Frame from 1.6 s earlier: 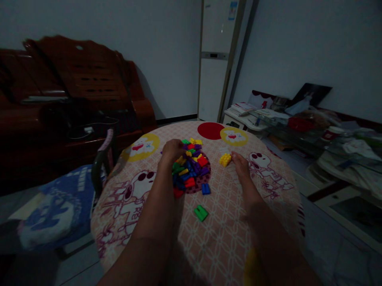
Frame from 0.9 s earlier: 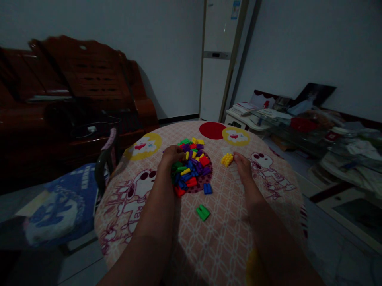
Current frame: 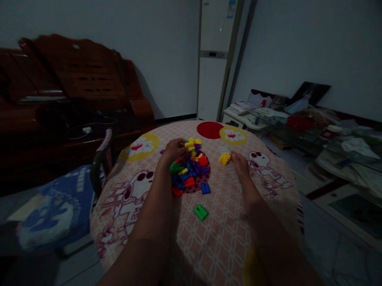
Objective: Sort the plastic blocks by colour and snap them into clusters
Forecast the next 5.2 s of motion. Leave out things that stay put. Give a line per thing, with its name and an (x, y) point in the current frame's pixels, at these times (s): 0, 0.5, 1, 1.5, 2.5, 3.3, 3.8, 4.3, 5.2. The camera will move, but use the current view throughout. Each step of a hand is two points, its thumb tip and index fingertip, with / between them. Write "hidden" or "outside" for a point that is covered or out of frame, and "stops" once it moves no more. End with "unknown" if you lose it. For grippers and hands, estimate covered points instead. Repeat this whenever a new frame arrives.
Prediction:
yellow plastic block: (187, 145) (232, 177) (229, 188) (223, 166) (219, 162) (221, 162) (221, 162) (221, 162) hidden
yellow plastic block: (193, 154) (193, 154) (193, 154) (193, 154) (193, 154) hidden hidden (204, 157) (219, 157)
left hand: (188, 149)/(188, 145) (210, 157)/(214, 157) (234, 186)/(232, 184) (225, 172)/(225, 171) (215, 164)/(219, 158) (194, 154)/(195, 152) (196, 158)/(197, 158) (199, 157)/(202, 153) (213, 158)/(215, 156)

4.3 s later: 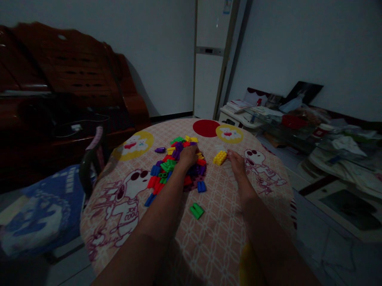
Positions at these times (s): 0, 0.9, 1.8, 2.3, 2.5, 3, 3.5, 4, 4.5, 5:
yellow plastic block: (200, 156) (215, 155) (216, 155) (216, 155) (216, 155) hidden hidden hidden hidden hidden
yellow plastic block: (192, 139) (192, 139) (196, 140) (200, 147) (196, 150) (214, 150) (226, 153) hidden hidden hidden
yellow plastic block: hidden hidden hidden hidden hidden hidden (192, 155) (192, 155) (194, 155) (211, 154)
left hand: (195, 155)/(199, 152) (210, 156)/(211, 154) (194, 141)/(194, 137) (195, 149)/(198, 144) (191, 151)/(194, 147) (212, 153)/(213, 149) (220, 155)/(220, 151) (187, 144)/(188, 141) (191, 155)/(192, 152) (207, 154)/(210, 149)
right hand: (230, 152)/(226, 151) (229, 152)/(226, 151) (229, 152)/(225, 152) (229, 152)/(225, 152) (229, 152)/(225, 152) (227, 152)/(224, 150) (230, 155)/(229, 153) (229, 160)/(227, 156) (232, 160)/(231, 154) (233, 152)/(232, 151)

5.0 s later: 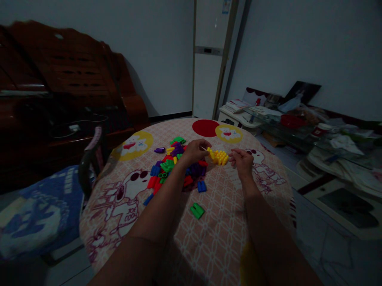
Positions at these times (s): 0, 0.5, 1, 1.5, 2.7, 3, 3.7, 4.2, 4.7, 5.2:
yellow plastic block: (211, 153) (218, 158) hidden hidden hidden hidden hidden hidden hidden hidden
yellow plastic block: (170, 150) (170, 150) (170, 150) hidden (212, 155) (212, 155) hidden hidden hidden hidden
yellow plastic block: (175, 160) (175, 160) (175, 160) (175, 160) (175, 160) (175, 160) (194, 155) (206, 151) (209, 160) hidden
left hand: (206, 154)/(210, 149) (214, 160)/(217, 155) (218, 164)/(217, 158) (182, 145)/(182, 144) (210, 154)/(210, 153) (209, 156)/(210, 153) (176, 160)/(178, 157) (202, 153)/(209, 149) (208, 155)/(208, 156) (198, 149)/(200, 148)
right hand: (233, 152)/(231, 151) (226, 155)/(226, 157) (230, 154)/(229, 158) stops

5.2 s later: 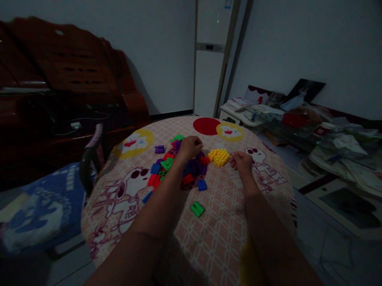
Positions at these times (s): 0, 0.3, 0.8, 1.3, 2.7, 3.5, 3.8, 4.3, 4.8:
yellow plastic block: (179, 170) (179, 170) (179, 170) (179, 170) (208, 150) hidden hidden hidden hidden
red plastic block: (205, 160) (205, 160) (205, 160) (205, 160) (205, 160) (205, 160) (205, 160) (203, 153) (222, 151)
left hand: (199, 147)/(201, 146) (190, 156)/(189, 156) (192, 154)/(195, 151) (211, 160)/(217, 160) (202, 150)/(205, 146) (202, 148)/(204, 146) (199, 150)/(200, 148) (201, 154)/(200, 152) (221, 154)/(223, 148)
right hand: (232, 153)/(231, 157) (231, 154)/(230, 157) (232, 154)/(230, 157) (232, 153)/(230, 157) (232, 153)/(231, 157) (236, 157)/(236, 157) (231, 157)/(229, 159) (236, 150)/(235, 154) (221, 157)/(220, 148)

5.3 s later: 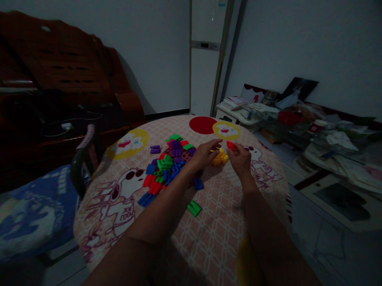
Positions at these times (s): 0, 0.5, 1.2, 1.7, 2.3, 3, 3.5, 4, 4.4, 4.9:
red plastic block: (230, 145) (244, 148) (240, 153) stops
red plastic block: hidden hidden (167, 146) (167, 147) (212, 151) (248, 149) (242, 152) stops
left hand: (217, 152)/(223, 141) (170, 138)/(171, 132) (166, 145)/(167, 141) (166, 149)/(167, 146) (210, 155)/(215, 147) (191, 134)/(193, 128) (167, 133)/(168, 128) (186, 146)/(187, 144) (186, 148)/(188, 145) (187, 149)/(191, 149)
right hand: (228, 149)/(228, 144) (242, 152)/(242, 150) (240, 155)/(243, 148) (243, 153)/(244, 144) (215, 153)/(212, 152) (250, 151)/(250, 152) (245, 154)/(244, 155) (249, 155)/(246, 154) (249, 155)/(247, 153) (253, 155)/(250, 151)

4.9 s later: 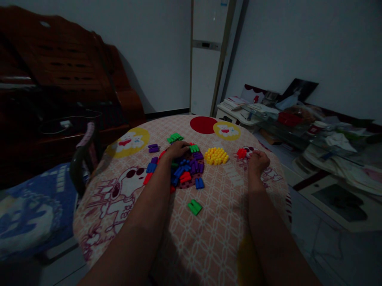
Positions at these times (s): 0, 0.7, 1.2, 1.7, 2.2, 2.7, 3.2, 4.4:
red plastic block: (191, 145) (193, 147) (204, 144) (222, 155) (242, 150) (241, 152) (244, 152) hidden
red plastic block: (185, 177) (185, 177) (185, 177) (185, 177) (185, 177) (185, 177) (186, 178) (248, 156)
red plastic block: hidden (163, 155) (163, 155) (163, 155) (163, 155) (163, 155) hidden (165, 142)
left hand: (188, 148)/(191, 148) (190, 154)/(191, 149) (201, 149)/(205, 137) (216, 158)/(225, 143) (199, 140)/(201, 131) (172, 135)/(171, 127) (163, 159)/(167, 155) (164, 145)/(163, 141)
right hand: (254, 155)/(250, 151) (251, 154)/(248, 151) (235, 146)/(233, 145) (225, 153)/(226, 152) (245, 151)/(245, 150) (240, 154)/(240, 154) (189, 176)/(189, 176) (249, 157)/(251, 154)

